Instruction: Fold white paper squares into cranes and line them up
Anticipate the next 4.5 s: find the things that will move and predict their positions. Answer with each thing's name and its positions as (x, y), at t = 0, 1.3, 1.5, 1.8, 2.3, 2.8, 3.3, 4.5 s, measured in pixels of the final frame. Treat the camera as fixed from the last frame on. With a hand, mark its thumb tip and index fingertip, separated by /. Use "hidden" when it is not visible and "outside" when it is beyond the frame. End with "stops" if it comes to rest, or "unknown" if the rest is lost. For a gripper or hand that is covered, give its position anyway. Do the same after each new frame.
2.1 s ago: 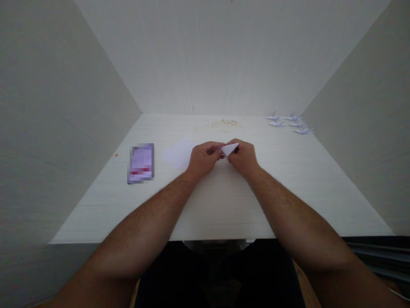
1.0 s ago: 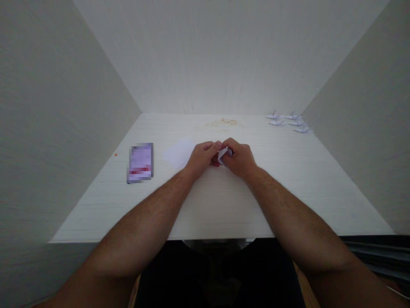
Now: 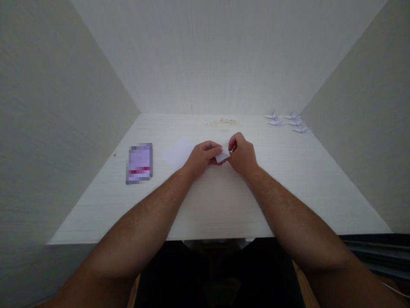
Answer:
small folded white paper: (223, 155) (220, 147) (221, 146) (222, 146) (221, 147) stops
right hand: (225, 151)/(231, 147) (223, 144)/(223, 142) (221, 147)/(222, 142) (222, 147)/(224, 146) (221, 146)/(223, 147) (222, 145)/(223, 145) (223, 144)/(224, 146) (224, 146)/(225, 149)

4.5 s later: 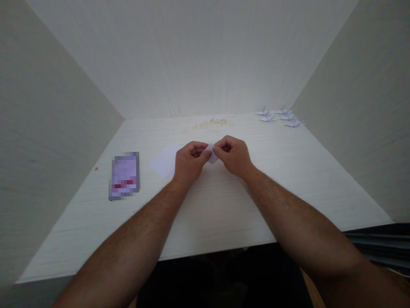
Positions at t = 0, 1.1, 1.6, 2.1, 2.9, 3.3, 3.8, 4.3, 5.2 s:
right hand: (215, 148)/(217, 151) (212, 147)/(213, 147) (212, 147)/(212, 146) (211, 148)/(210, 146) (209, 150)/(208, 145) (210, 149)/(208, 146) (210, 148)/(211, 147) (209, 148)/(211, 149) (211, 149)/(214, 152)

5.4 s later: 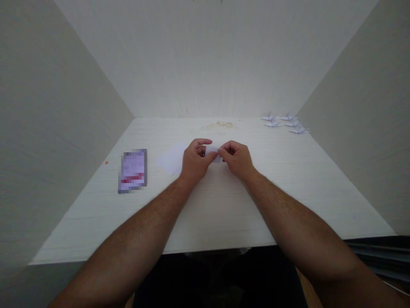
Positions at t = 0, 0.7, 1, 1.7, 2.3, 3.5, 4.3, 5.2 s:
left hand: (217, 153)/(211, 143) (218, 154)/(213, 150) (218, 153)/(213, 156) (211, 147)/(208, 151) (213, 149)/(210, 152) (210, 147)/(208, 151) (210, 148)/(209, 151) (219, 160)/(217, 151)

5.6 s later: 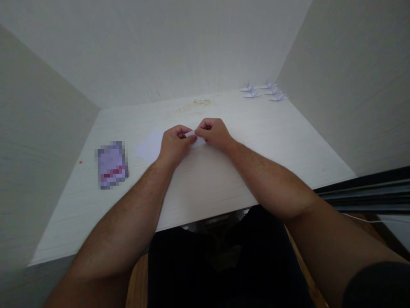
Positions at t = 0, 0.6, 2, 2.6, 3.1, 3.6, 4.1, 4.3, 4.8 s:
small folded white paper: (196, 137) (193, 133) (191, 129) (196, 137) (189, 131) (193, 131) stops
left hand: (197, 137)/(192, 135) (194, 135)/(191, 136) (189, 130)/(183, 138) (192, 131)/(189, 137) (185, 127)/(182, 133) (189, 128)/(187, 134) (189, 128)/(187, 133) (189, 128)/(187, 134) (190, 129)/(190, 136)
right hand: (196, 131)/(200, 133) (195, 133)/(201, 134) (196, 130)/(201, 138) (197, 129)/(201, 137) (194, 134)/(200, 139) (199, 125)/(202, 124) (196, 127)/(200, 125) (196, 128)/(198, 127) (197, 128)/(197, 128)

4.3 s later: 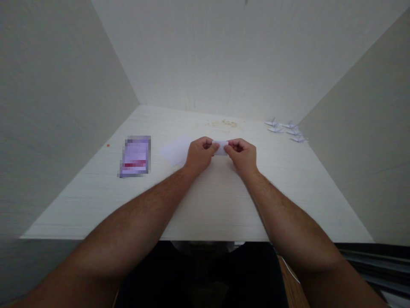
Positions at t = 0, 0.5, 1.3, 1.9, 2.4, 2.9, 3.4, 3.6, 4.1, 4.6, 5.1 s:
left hand: (219, 144)/(215, 149) (220, 146)/(217, 151) (221, 143)/(217, 148) (218, 145)/(215, 148) (217, 144)/(213, 146) (220, 144)/(213, 148) (221, 145)/(215, 148) (222, 146)/(216, 149) (223, 146)/(217, 149) (222, 148)/(219, 145) (221, 149)/(218, 140)
right hand: (225, 146)/(227, 145) (226, 146)/(226, 146) (227, 149)/(223, 149) (226, 152)/(221, 153) (224, 152)/(221, 155) (223, 153)/(220, 155) (225, 146)/(227, 150) (223, 149)/(228, 153) (223, 150)/(227, 154) (223, 154)/(225, 156) (221, 154)/(226, 158)

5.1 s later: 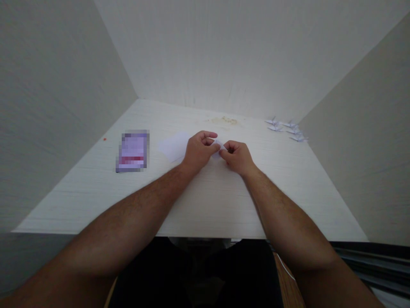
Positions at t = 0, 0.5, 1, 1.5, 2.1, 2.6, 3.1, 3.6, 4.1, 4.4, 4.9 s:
left hand: (220, 147)/(217, 137) (217, 143)/(214, 137) (222, 147)/(219, 150) (223, 149)/(220, 152) (225, 148)/(220, 152) (225, 152)/(220, 154) (225, 154)/(221, 156) (225, 150)/(219, 154) (223, 147)/(219, 151) stops
right hand: (220, 151)/(224, 155) (220, 153)/(223, 156) (224, 147)/(226, 150) (225, 144)/(228, 148) (224, 144)/(226, 148) (224, 146)/(227, 147) (227, 140)/(228, 147) (224, 141)/(226, 147) (222, 146)/(224, 146) stops

